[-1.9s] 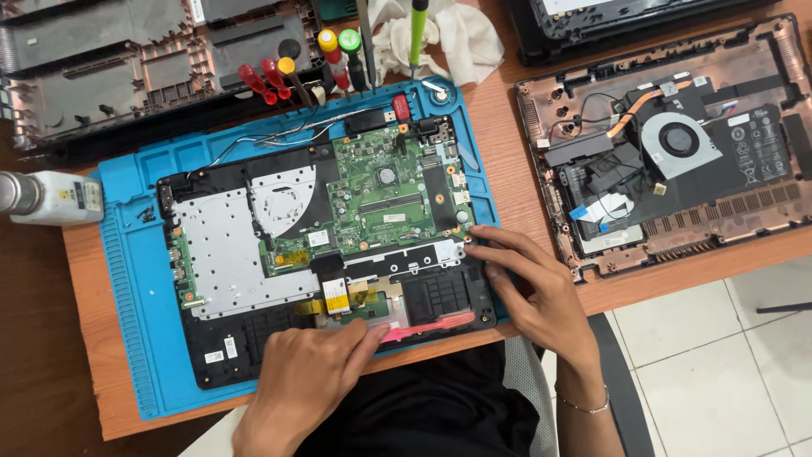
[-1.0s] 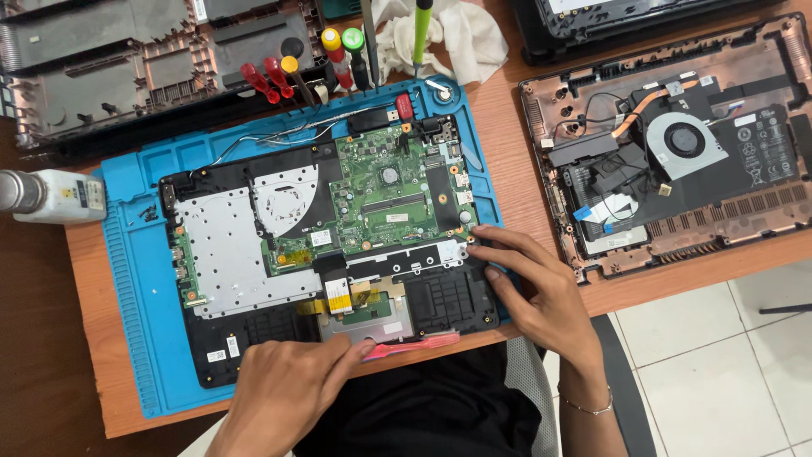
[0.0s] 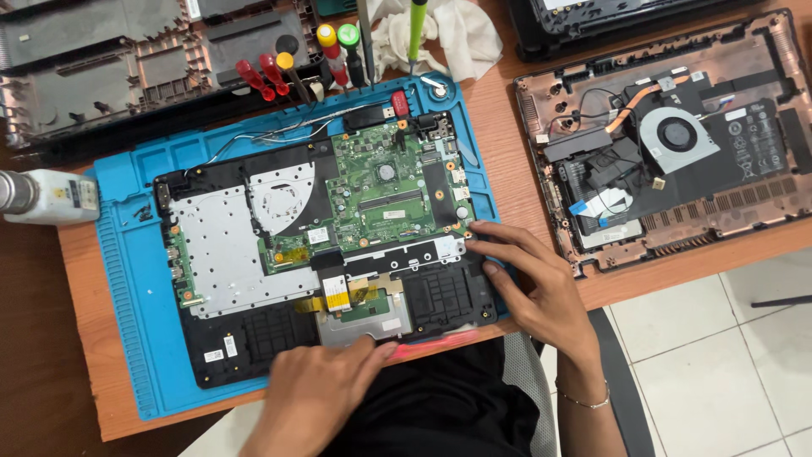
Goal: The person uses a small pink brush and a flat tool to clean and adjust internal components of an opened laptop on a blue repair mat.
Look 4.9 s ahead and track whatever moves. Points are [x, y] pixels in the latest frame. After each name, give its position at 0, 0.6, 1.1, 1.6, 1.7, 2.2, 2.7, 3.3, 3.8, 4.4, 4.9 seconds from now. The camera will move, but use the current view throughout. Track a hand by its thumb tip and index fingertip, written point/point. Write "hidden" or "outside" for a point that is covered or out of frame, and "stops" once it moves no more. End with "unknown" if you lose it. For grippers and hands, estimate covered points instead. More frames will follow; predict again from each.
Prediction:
pink toothbrush: [416, 347] [435, 342] [412, 351] [413, 354] [381, 334] [387, 360] [379, 303] [390, 319] [362, 297] [398, 311] [401, 302]
left hand: [387, 351]/[360, 357] [404, 347]/[374, 355] [383, 353]/[352, 369] [378, 357]/[344, 380] [343, 344]/[321, 363] [346, 353]/[317, 380] [339, 314]/[319, 329] [355, 322]/[335, 341] [321, 305]/[301, 327] [361, 313]/[345, 324] [363, 314]/[358, 316]

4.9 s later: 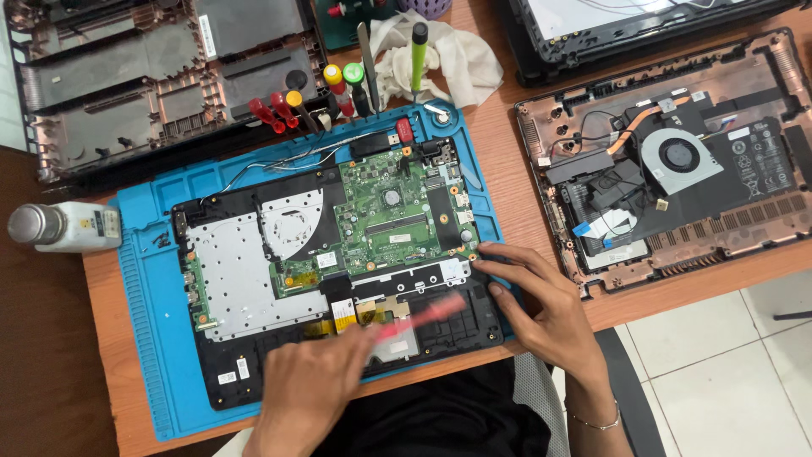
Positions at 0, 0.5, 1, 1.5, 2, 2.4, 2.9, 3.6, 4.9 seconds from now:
pink toothbrush: [406, 324] [405, 312] [427, 316] [425, 292] [431, 289] [434, 345] [428, 347] [450, 354] [417, 368]
left hand: [369, 336]/[363, 338] [372, 328]/[366, 327] [394, 327]/[374, 341] [393, 303]/[372, 321] [399, 301]/[376, 325] [399, 347]/[380, 360] [391, 350]/[371, 361] [421, 365]/[389, 378] [377, 370]/[354, 388]
right hand: [491, 288]/[478, 264] [495, 286]/[479, 261] [505, 274]/[491, 243] [508, 274]/[492, 243] [510, 272]/[494, 241] [508, 270]/[496, 238] [507, 274]/[493, 242] [503, 275]/[490, 245] [487, 295]/[481, 259]

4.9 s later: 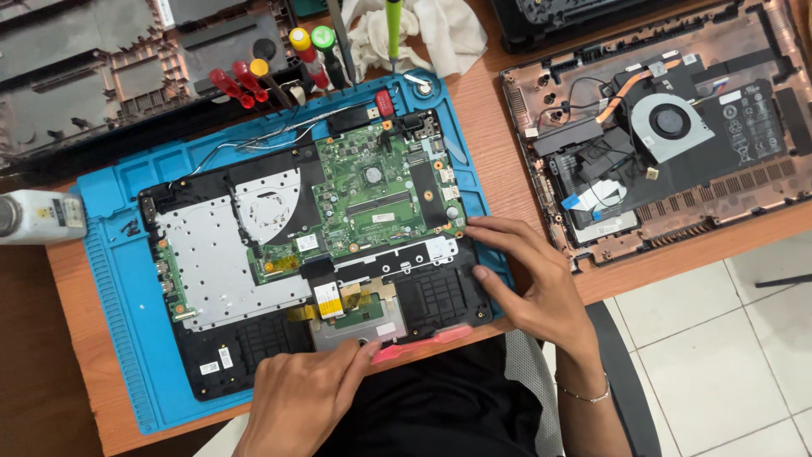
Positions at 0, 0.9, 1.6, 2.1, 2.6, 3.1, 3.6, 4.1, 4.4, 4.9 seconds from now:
pink toothbrush: [409, 347] [373, 364] [379, 360] [326, 358] [349, 363] [358, 359] [335, 357] [351, 329] [350, 321] [353, 342]
left hand: [368, 350]/[345, 369] [338, 365]/[314, 387] [344, 366]/[323, 377] [284, 373]/[262, 407] [307, 368]/[288, 396] [321, 363]/[302, 392] [299, 375]/[285, 387] [318, 349]/[304, 361] [319, 341]/[302, 360] [325, 357]/[310, 369]
right hand: [478, 271]/[472, 234] [476, 278]/[466, 254] [478, 274]/[460, 260] [436, 296]/[409, 284] [435, 293]/[407, 280] [427, 303]/[411, 298] [394, 302]/[390, 282] [384, 288]/[390, 277] stops

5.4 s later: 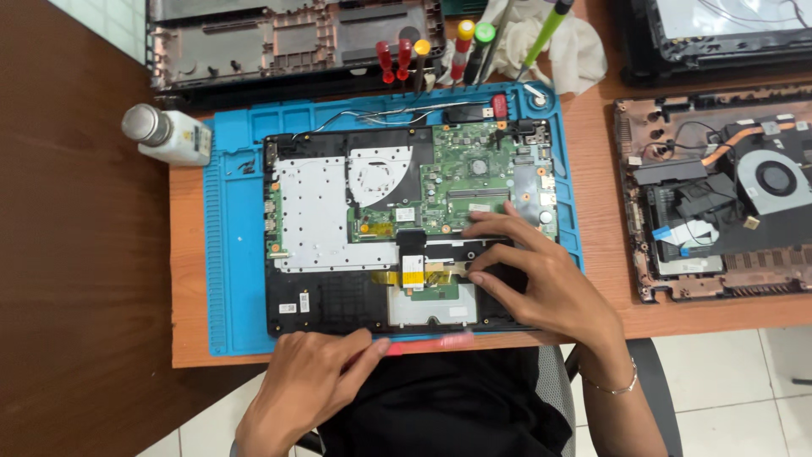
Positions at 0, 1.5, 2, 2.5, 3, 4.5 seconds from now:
pink toothbrush: [409, 347] [430, 346] [345, 353] [332, 357] [317, 348] [317, 309]
left hand: [380, 346]/[358, 359] [403, 353]/[376, 366] [310, 366]/[297, 371] [299, 370]/[287, 379] [283, 355]/[271, 382] [284, 315]/[265, 349]
right hand: [472, 280]/[477, 276] [480, 286]/[472, 273] [466, 286]/[454, 273] [444, 291]/[429, 276] [435, 294]/[424, 279] [388, 296]/[397, 275]

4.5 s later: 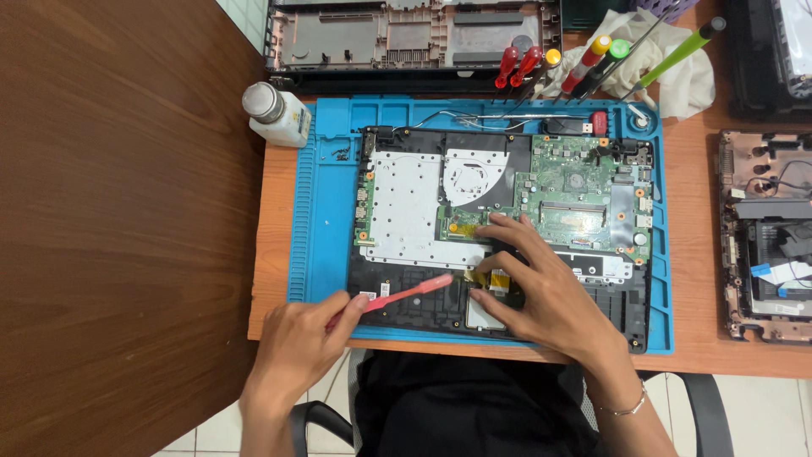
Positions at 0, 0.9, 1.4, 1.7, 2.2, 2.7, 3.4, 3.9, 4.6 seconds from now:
pink toothbrush: [392, 298] [397, 286] [399, 282] [381, 279] [390, 291] [400, 291] [391, 321] [391, 307] [406, 323]
left hand: [362, 300]/[338, 329] [370, 291]/[338, 321] [373, 287]/[341, 314] [354, 286]/[326, 316] [356, 296]/[328, 325] [370, 296]/[347, 318] [362, 310]/[332, 343] [359, 307]/[334, 334] [378, 319]/[343, 345]
right hand: [473, 294]/[484, 275] [486, 293]/[475, 279] stops

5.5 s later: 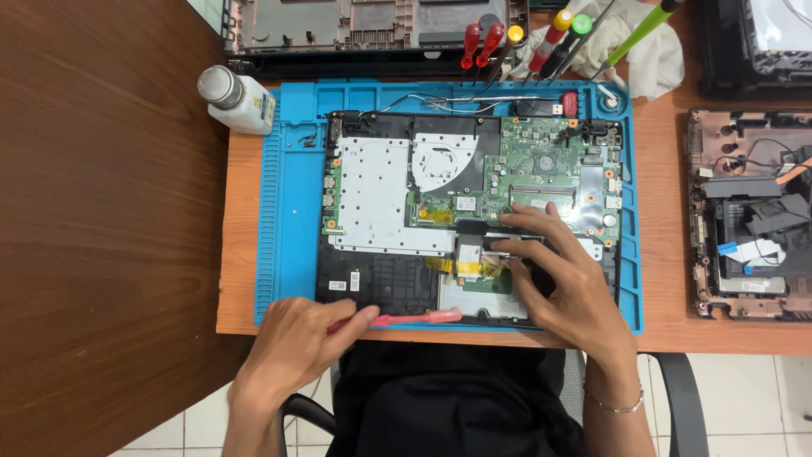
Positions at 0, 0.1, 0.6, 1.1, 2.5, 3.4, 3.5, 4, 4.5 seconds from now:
pink toothbrush: [396, 319] [392, 332] [407, 332] [399, 332] [306, 307] [303, 308] [301, 314] [292, 297] [288, 340]
left hand: [368, 313]/[332, 343] [363, 321]/[325, 350] [377, 329]/[345, 352] [369, 331]/[343, 349] [278, 330]/[274, 332] [275, 332]/[277, 341] [271, 337]/[278, 343] [267, 324]/[266, 354] [254, 359]/[260, 372]
right hand: [514, 265]/[495, 246] [513, 264]/[494, 247] [497, 264]/[480, 251] [496, 265]/[479, 252] [395, 281]/[379, 252] stops

